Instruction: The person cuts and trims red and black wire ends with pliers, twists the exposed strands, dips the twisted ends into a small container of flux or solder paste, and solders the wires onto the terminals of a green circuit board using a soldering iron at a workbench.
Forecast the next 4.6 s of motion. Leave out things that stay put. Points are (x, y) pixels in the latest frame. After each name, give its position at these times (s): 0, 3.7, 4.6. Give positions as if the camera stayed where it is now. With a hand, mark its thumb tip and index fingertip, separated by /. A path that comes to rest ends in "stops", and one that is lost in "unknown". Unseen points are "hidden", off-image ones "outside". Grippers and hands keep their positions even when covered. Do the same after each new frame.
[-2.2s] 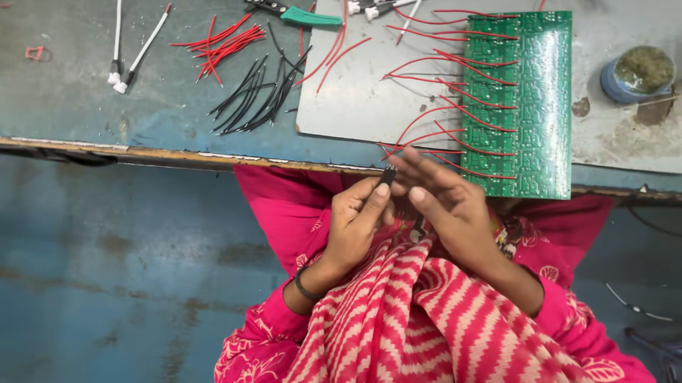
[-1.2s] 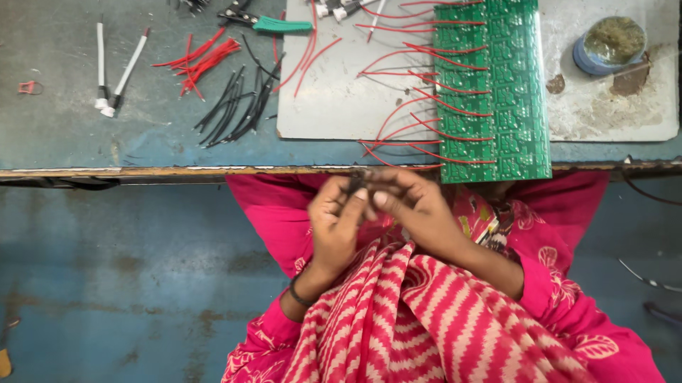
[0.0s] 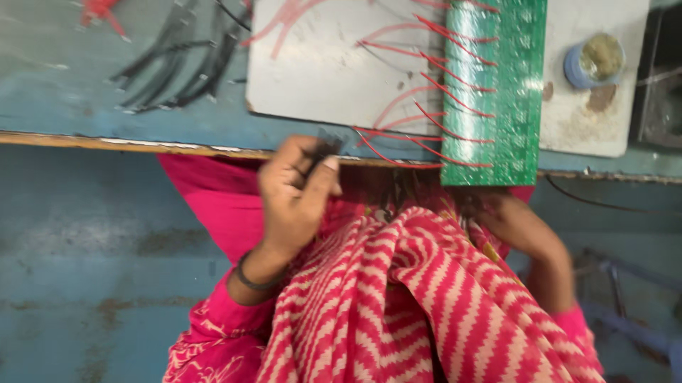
bundle of short black wires: (322, 154) (347, 190) (350, 193)
blue-handled cutters: hidden outside (405, 210)
left hand: (331, 161)/(332, 155) (358, 192)/(353, 191) (364, 196)/(366, 192)
right hand: (471, 208)/(465, 195) outside (394, 226)/(377, 205)

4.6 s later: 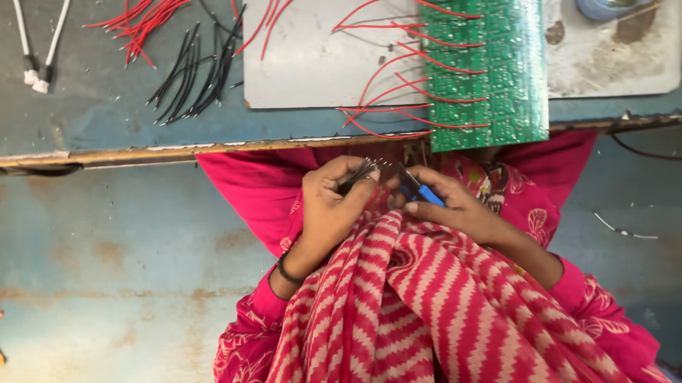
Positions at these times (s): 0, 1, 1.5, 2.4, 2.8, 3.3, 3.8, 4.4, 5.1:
bundle of short black wires: (357, 177) (358, 177) (357, 177) (340, 177) (320, 161) (318, 158) (321, 157) (331, 157) (295, 165)
blue-handled cutters: (420, 190) (410, 185) (406, 185) (391, 182) (391, 173) (390, 174) (390, 176) (496, 202) outside
left hand: (371, 178)/(374, 175) (366, 178)/(372, 161) (364, 180)/(373, 164) (354, 177)/(359, 167) (338, 162)/(347, 158) (335, 160)/(342, 155) (329, 158)/(328, 144) (334, 157)/(335, 148) (302, 163)/(294, 154)
right hand: (408, 207)/(392, 188) (406, 203)/(394, 184) (401, 202)/(390, 186) (385, 198)/(380, 186) (392, 190)/(381, 176) (389, 192)/(379, 179) (391, 195)/(379, 180) (493, 233)/(486, 215) (352, 19)/outside

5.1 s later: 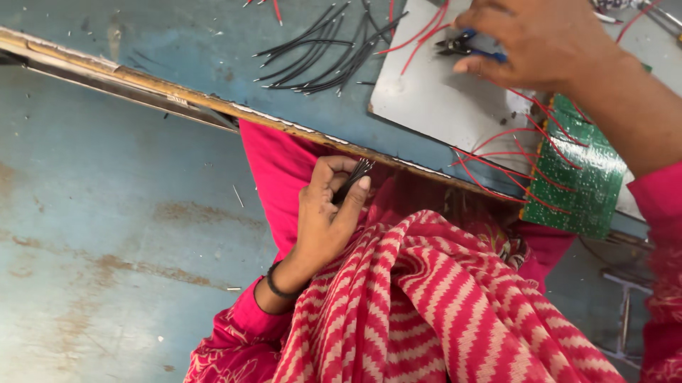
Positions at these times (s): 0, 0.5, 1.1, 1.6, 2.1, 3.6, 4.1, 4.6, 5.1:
bundle of short black wires: (353, 179) (359, 158) (363, 161) (376, 174) (380, 177) (339, 161) (342, 166) (336, 172) (338, 174)
green-handled wire stripper: hidden hidden outside (538, 199) (432, 212) (388, 195) stops
left hand: (363, 180)/(354, 167) (365, 161)/(366, 154) (367, 166)/(368, 161) (377, 180)/(377, 170) (380, 183)/(381, 172) (352, 162)/(351, 153) (357, 164)/(354, 154) (354, 166)/(350, 161) (357, 166)/(353, 164)

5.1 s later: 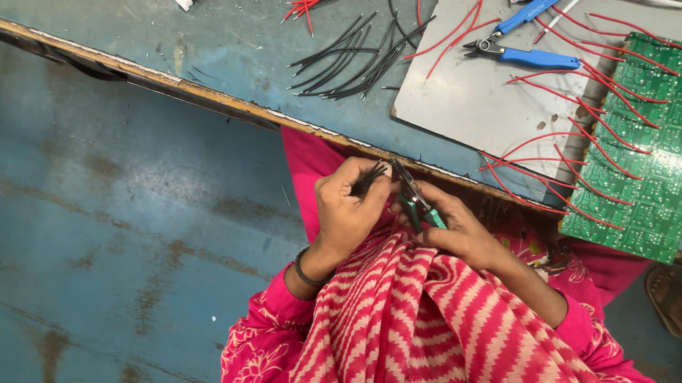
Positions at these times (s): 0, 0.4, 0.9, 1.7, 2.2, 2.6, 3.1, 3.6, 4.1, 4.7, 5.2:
bundle of short black wires: (367, 179) (368, 181) (369, 181) (367, 185) (333, 230) (290, 223) (334, 209) (343, 206) (353, 203) (354, 185) (358, 186)
green-handled wire stripper: (418, 202) (419, 205) (419, 206) (417, 208) (400, 248) (407, 245) (413, 206) (411, 215) stops
left hand: (386, 171)/(382, 170) (386, 174)/(381, 173) (387, 174)/(385, 176) (385, 178)/(383, 178) (356, 222)/(355, 220) (304, 219)/(303, 223) (348, 205)/(348, 205) (356, 202)/(356, 196) (370, 207)/(363, 191) (351, 191)/(359, 179) (356, 189)/(356, 184)
right hand: (422, 237)/(396, 189) (423, 237)/(395, 199) (425, 237)/(397, 201) (423, 236)/(400, 209) (389, 270)/(391, 228) (403, 273)/(387, 227) (422, 243)/(390, 187) (414, 244)/(387, 198) stops

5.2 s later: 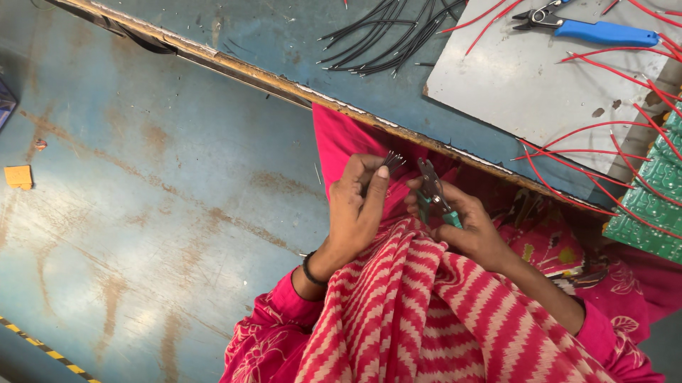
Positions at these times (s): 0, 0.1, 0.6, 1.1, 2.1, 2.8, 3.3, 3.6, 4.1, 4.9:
bundle of short black wires: (386, 167) (386, 167) (386, 167) (379, 172) (376, 181) (371, 180) (376, 179) (380, 179) (378, 182) (386, 184)
left hand: (383, 170)/(383, 165) (384, 169)/(383, 164) (385, 170)/(382, 165) (374, 175)/(376, 171) (377, 187)/(373, 176) (387, 179)/(381, 169) (391, 179)/(387, 172) (396, 178)/(394, 174) (395, 179)/(397, 175) (405, 180)/(403, 172)

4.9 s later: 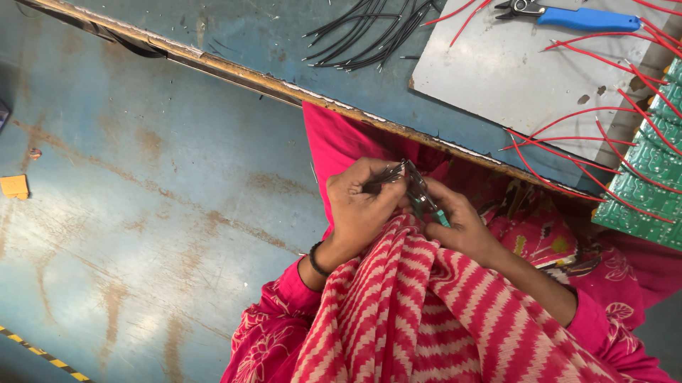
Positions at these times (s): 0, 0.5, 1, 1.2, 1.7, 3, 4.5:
bundle of short black wires: (379, 180) (382, 179) (382, 179) (380, 180) (355, 204) (357, 207) (420, 198)
green-handled wire stripper: (424, 200) (425, 199) (425, 199) (424, 199) (408, 227) (460, 223) hidden
left hand: (398, 175)/(396, 168) (400, 173)/(397, 166) (399, 174)/(397, 167) (397, 175)/(394, 168) (373, 201)/(369, 204) (375, 203)/(376, 197) (435, 194)/(438, 180)
right hand: (428, 228)/(407, 180) (428, 225)/(408, 182) (422, 222)/(406, 189) (421, 222)/(409, 196) (405, 250)/(395, 216) (450, 249)/(431, 204) unknown

